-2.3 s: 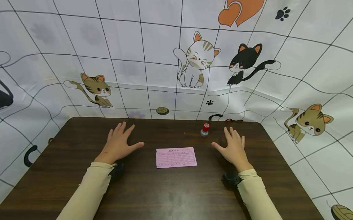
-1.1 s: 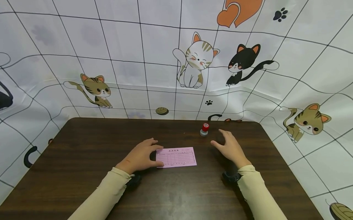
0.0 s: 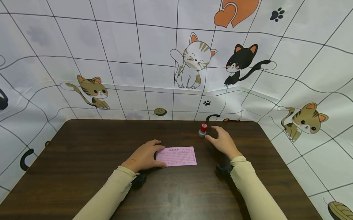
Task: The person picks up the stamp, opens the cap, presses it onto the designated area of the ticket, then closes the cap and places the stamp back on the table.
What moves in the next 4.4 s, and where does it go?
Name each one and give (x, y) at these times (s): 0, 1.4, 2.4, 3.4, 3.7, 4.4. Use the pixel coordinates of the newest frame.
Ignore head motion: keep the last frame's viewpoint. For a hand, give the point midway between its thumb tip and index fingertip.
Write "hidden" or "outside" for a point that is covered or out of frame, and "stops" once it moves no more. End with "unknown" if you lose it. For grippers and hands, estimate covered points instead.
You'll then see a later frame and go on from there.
red and grey stamp: (204, 129) (204, 129) (205, 129) (198, 131) (197, 131) (192, 132)
round translucent grey stamp cap: (202, 134) (202, 134) (201, 134) (191, 133) (190, 132) (186, 132)
right hand: (207, 131) (201, 126) (203, 128) (198, 130) (197, 130) (193, 132)

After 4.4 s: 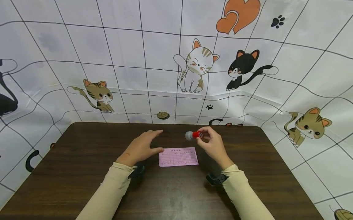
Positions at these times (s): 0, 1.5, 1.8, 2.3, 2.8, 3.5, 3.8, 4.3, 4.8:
red and grey stamp: (195, 135) (182, 141) (181, 141) stops
round translucent grey stamp cap: (188, 136) (173, 141) (171, 142) stops
left hand: (161, 140) (167, 140) (169, 142) (171, 144) stops
right hand: (196, 135) (183, 141) (182, 142) (180, 143) (181, 143) (180, 142) (179, 145) stops

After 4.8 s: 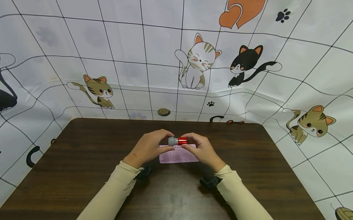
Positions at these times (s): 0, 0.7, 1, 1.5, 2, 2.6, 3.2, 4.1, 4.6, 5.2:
red and grey stamp: (181, 141) (181, 141) (181, 141) (181, 140) (182, 140) (182, 139) (182, 138) (189, 132) (191, 131) (192, 132)
round translucent grey stamp cap: (171, 141) (171, 142) (171, 141) (170, 141) (171, 140) (170, 140) (169, 138) (161, 133) (159, 131) (158, 130)
left hand: (171, 143) (171, 142) (171, 142) (171, 142) (170, 142) (170, 141) (170, 138) (163, 133) (160, 131) (158, 131)
right hand: (180, 142) (180, 143) (180, 142) (180, 142) (180, 141) (181, 140) (183, 139) (189, 134) (192, 133) (192, 133)

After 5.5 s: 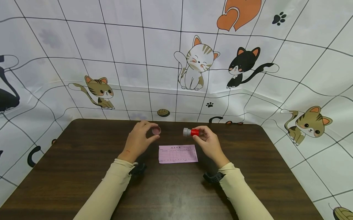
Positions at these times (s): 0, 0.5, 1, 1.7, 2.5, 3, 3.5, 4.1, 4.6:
red and grey stamp: (191, 132) (194, 130) (196, 132) (195, 132) (196, 132) (196, 133) (194, 137) (189, 145) (189, 147)
left hand: (157, 131) (154, 132) (153, 135) (152, 134) (167, 151) stops
right hand: (192, 133) (194, 130) (195, 131) (195, 131) (196, 130) (196, 131) (192, 135) (186, 143) (186, 145)

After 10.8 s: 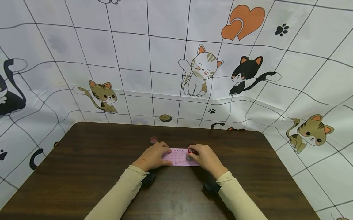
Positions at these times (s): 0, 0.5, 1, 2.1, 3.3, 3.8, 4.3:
red and grey stamp: (190, 154) (196, 144) (199, 140) (200, 139) (198, 139) stops
round translucent grey stamp cap: (154, 140) (154, 140) (154, 140) (154, 139) (157, 137) (162, 133) (164, 131)
left hand: (170, 157) (171, 157) (170, 157) (155, 138) (156, 137) (161, 132) (163, 132)
right hand: (186, 153) (195, 141) (200, 139) (201, 139) (199, 139) stops

